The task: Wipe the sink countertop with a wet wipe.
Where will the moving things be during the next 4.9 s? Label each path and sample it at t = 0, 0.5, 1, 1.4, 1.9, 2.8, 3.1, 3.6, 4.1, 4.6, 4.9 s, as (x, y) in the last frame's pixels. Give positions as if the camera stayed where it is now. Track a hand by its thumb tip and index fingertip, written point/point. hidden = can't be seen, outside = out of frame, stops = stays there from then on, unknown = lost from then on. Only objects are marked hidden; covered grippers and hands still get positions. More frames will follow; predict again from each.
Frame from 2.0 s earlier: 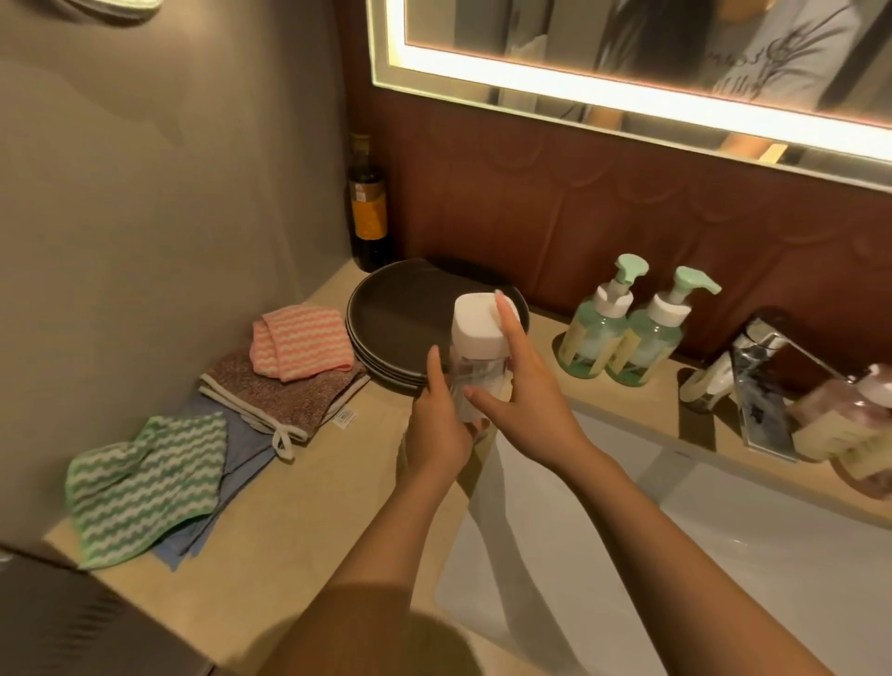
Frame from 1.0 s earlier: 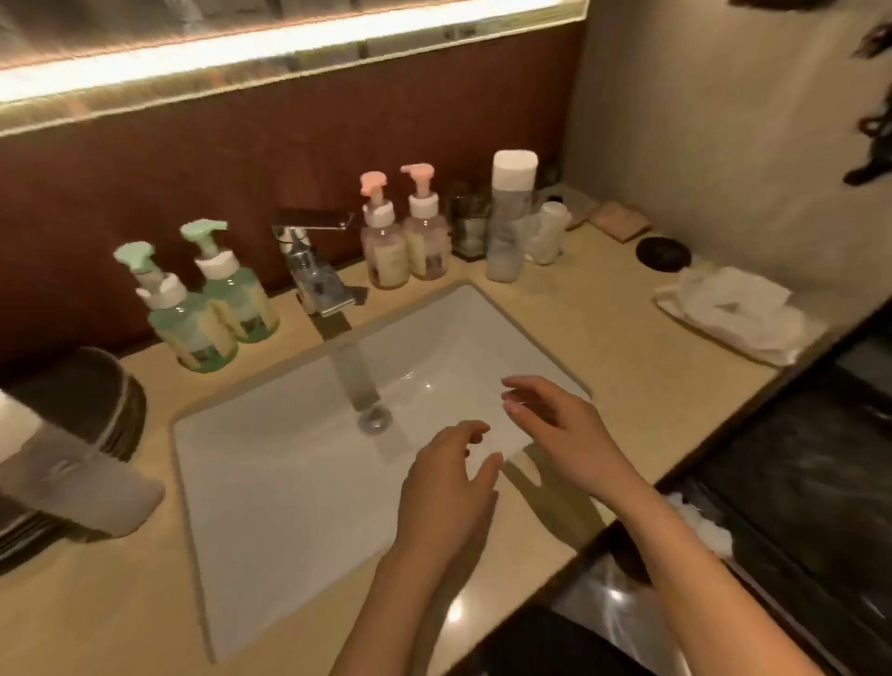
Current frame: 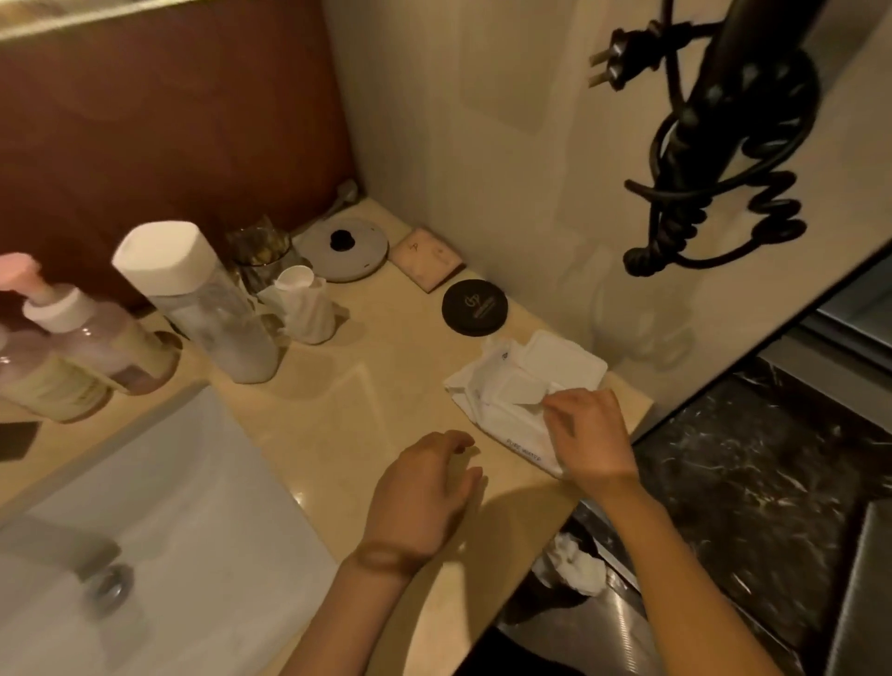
white wet wipe pack: (521, 397) (522, 399) (504, 438) (490, 465) (492, 461) (479, 449) (500, 440) (547, 354) (534, 384) stops
crumpled white wet wipe: hidden hidden hidden hidden (495, 444) (514, 442) (545, 414) (598, 363) (532, 422) (379, 477) (375, 516)
left hand: (480, 459)/(477, 430) (471, 489)/(469, 458) (494, 501)/(499, 450) (490, 519)/(480, 438) (489, 518)/(482, 445) (476, 517)/(489, 454) (473, 488)/(489, 465) (526, 394)/(539, 378) (486, 444)/(488, 398) (327, 539)/(327, 514) (307, 572)/(311, 546)
right hand: (552, 411)/(539, 405) (526, 399)/(527, 402) (503, 437)/(515, 454) (502, 454)/(496, 448) (494, 440)/(487, 441) (499, 437)/(515, 443) (524, 411)/(540, 414) (570, 361)/(586, 347) (520, 420)/(521, 412) (389, 494)/(374, 472) (355, 564)/(349, 533)

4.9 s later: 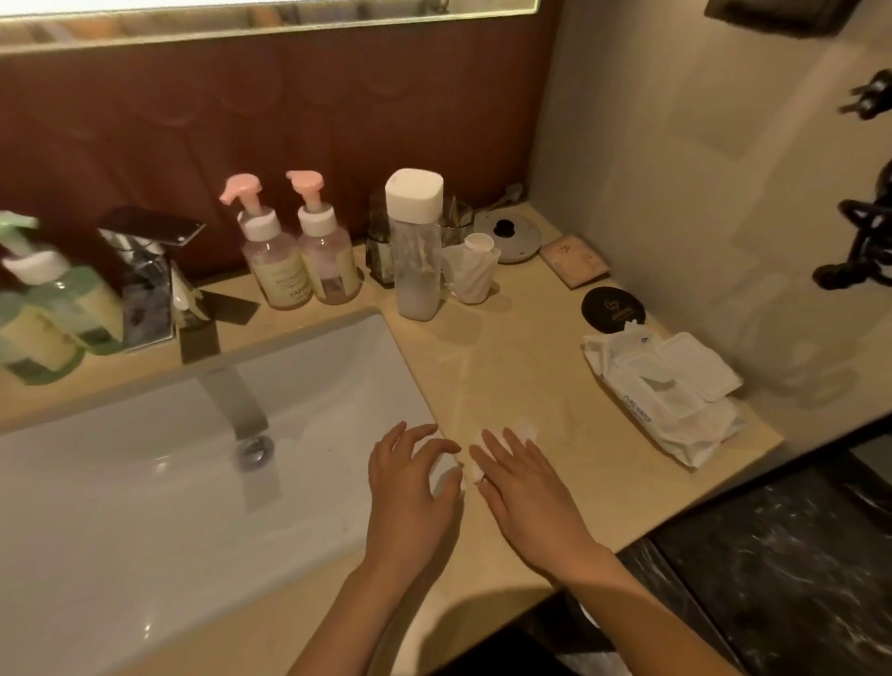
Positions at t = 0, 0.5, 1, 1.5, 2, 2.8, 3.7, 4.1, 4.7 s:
crumpled white wet wipe: (502, 449) (498, 461) (476, 420) (479, 380) (469, 325) (447, 358) (507, 473) (560, 425) (520, 524)
left hand: (453, 463)/(461, 444) (442, 461)/(452, 444) (422, 461)/(427, 447) (401, 465)/(407, 451) (383, 459)/(389, 443) (398, 442)/(404, 437) (445, 471)/(449, 463) (438, 484)/(446, 473) (468, 519)/(481, 506)
right hand: (480, 479)/(473, 458) (479, 505)/(483, 464) (476, 442)/(458, 405) (451, 436)/(464, 389) (435, 359)/(445, 330) (437, 415)/(427, 372) (509, 567)/(497, 523) (540, 473)/(538, 431) (494, 598)/(490, 568)

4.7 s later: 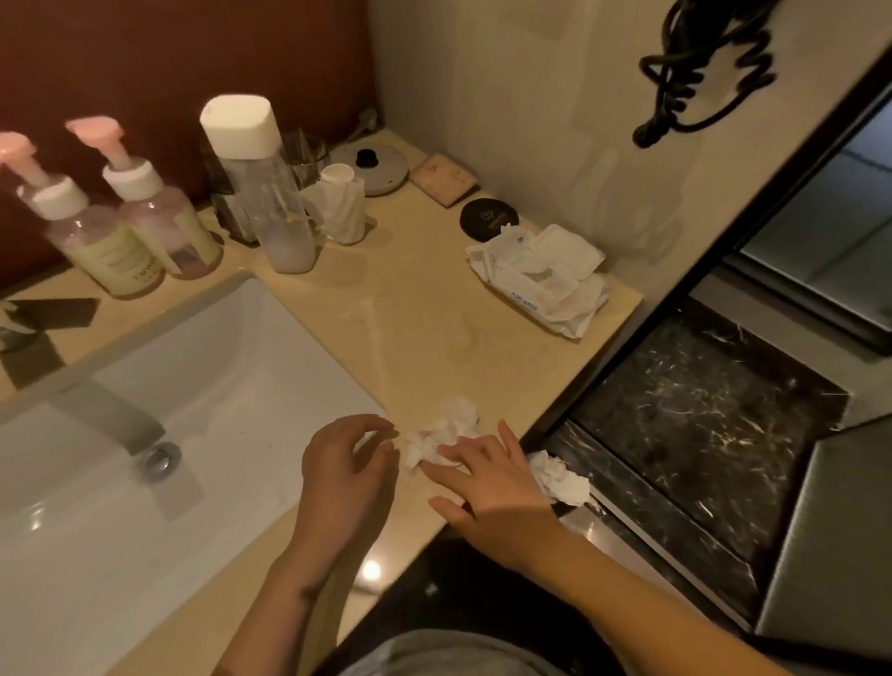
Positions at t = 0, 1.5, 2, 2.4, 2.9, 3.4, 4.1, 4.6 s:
crumpled white wet wipe: (443, 432) (449, 398) (401, 402) (321, 530) outside (355, 485) outside (341, 542)
left hand: (388, 440)/(400, 425) (355, 442)/(365, 426) (317, 456)/(322, 437) (231, 516)/(231, 494) outside outside outside outside
right hand: (433, 501)/(426, 480) (461, 453)/(439, 421) (396, 501)/(386, 420) (397, 604)/(324, 569) outside (430, 503)/(370, 500) outside (417, 530)/(370, 553)

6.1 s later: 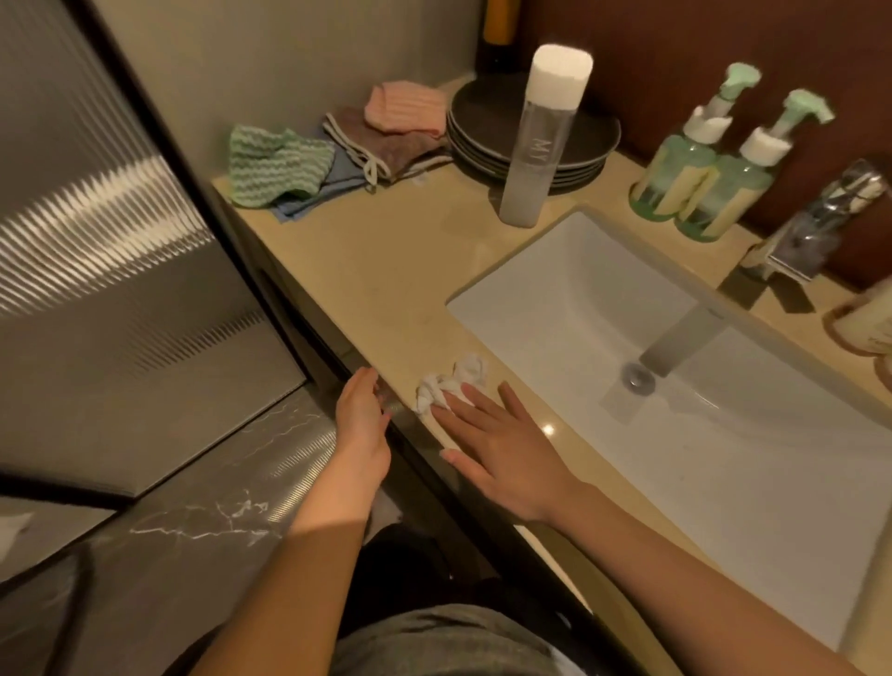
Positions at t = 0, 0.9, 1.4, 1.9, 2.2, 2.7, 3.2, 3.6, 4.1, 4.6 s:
crumpled white wet wipe: (450, 385) (522, 419) (437, 308) (435, 346) (366, 275) (328, 199) (341, 278) (279, 208) (327, 295) (355, 281)
left hand: (379, 369)/(375, 364) (363, 336)/(345, 335) (367, 359)/(346, 353) (305, 291)/(294, 290) (283, 253)/(277, 252) (263, 264)/(273, 261) (279, 256)/(274, 260) (264, 246)/(276, 258) (262, 251)/(276, 262) (270, 256)/(275, 259)
right hand: (441, 449)/(431, 404) (522, 498)/(510, 452) (422, 351)/(426, 315) (420, 409)/(424, 359) (343, 320)/(359, 286) (307, 231)/(321, 210) (340, 317)/(326, 288) (274, 237)/(267, 209) (342, 328)/(315, 307) (354, 316)/(343, 290)

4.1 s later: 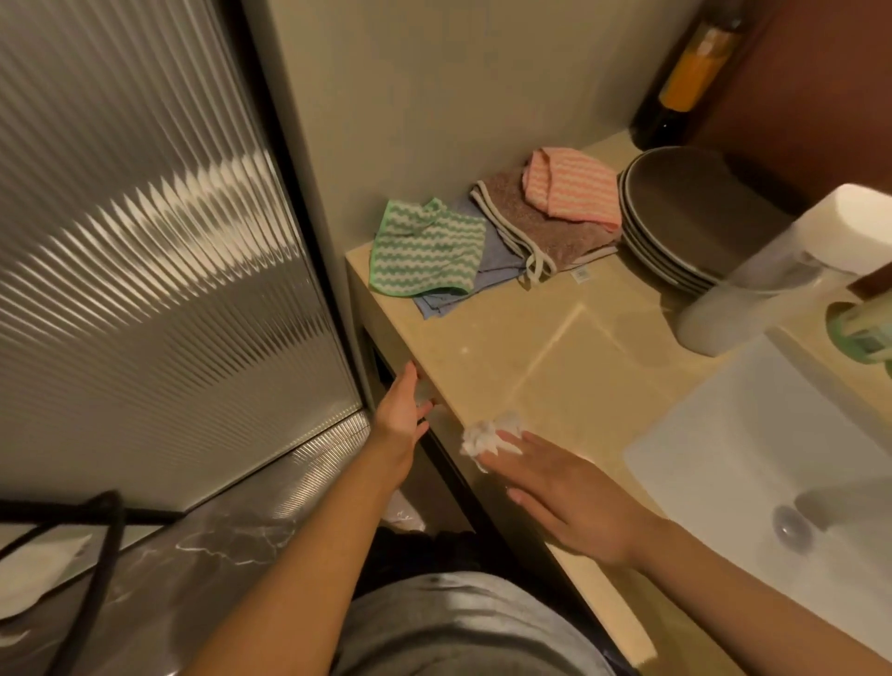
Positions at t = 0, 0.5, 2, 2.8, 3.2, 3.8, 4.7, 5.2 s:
crumpled white wet wipe: (491, 436) (526, 425) (561, 342) (632, 315) (531, 339) (610, 264) (557, 282) (547, 355)
left hand: (410, 362)/(412, 360) (416, 366)/(411, 357) (388, 308)/(386, 323) (473, 274)/(465, 238) stops
right hand: (509, 487)/(475, 451) (529, 478)/(507, 430) (525, 359)/(539, 332) (590, 318)/(610, 303) (500, 378)/(510, 337) (559, 279)/(596, 255) (516, 296)/(537, 277) (523, 390)/(527, 360)

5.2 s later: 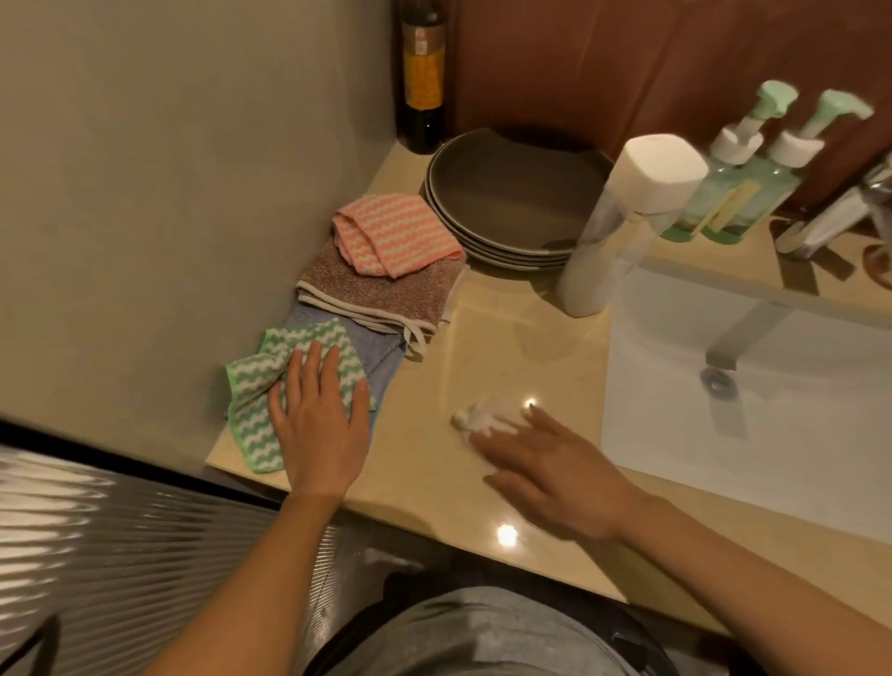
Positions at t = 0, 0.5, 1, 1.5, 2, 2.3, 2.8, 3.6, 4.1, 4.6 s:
crumpled white wet wipe: (488, 418) (559, 345) (571, 421) (583, 332) (560, 390) (556, 393) (582, 318) (519, 363) (512, 288) (506, 286)
right hand: (493, 472)/(472, 432) (532, 381)/(536, 346) (575, 475)/(551, 428) (554, 371)/(560, 337) (575, 433)/(548, 399) (574, 423)/(565, 398) (559, 389)/(573, 345) (493, 428)/(511, 359) (479, 329)/(496, 286) (514, 304)/(499, 292)

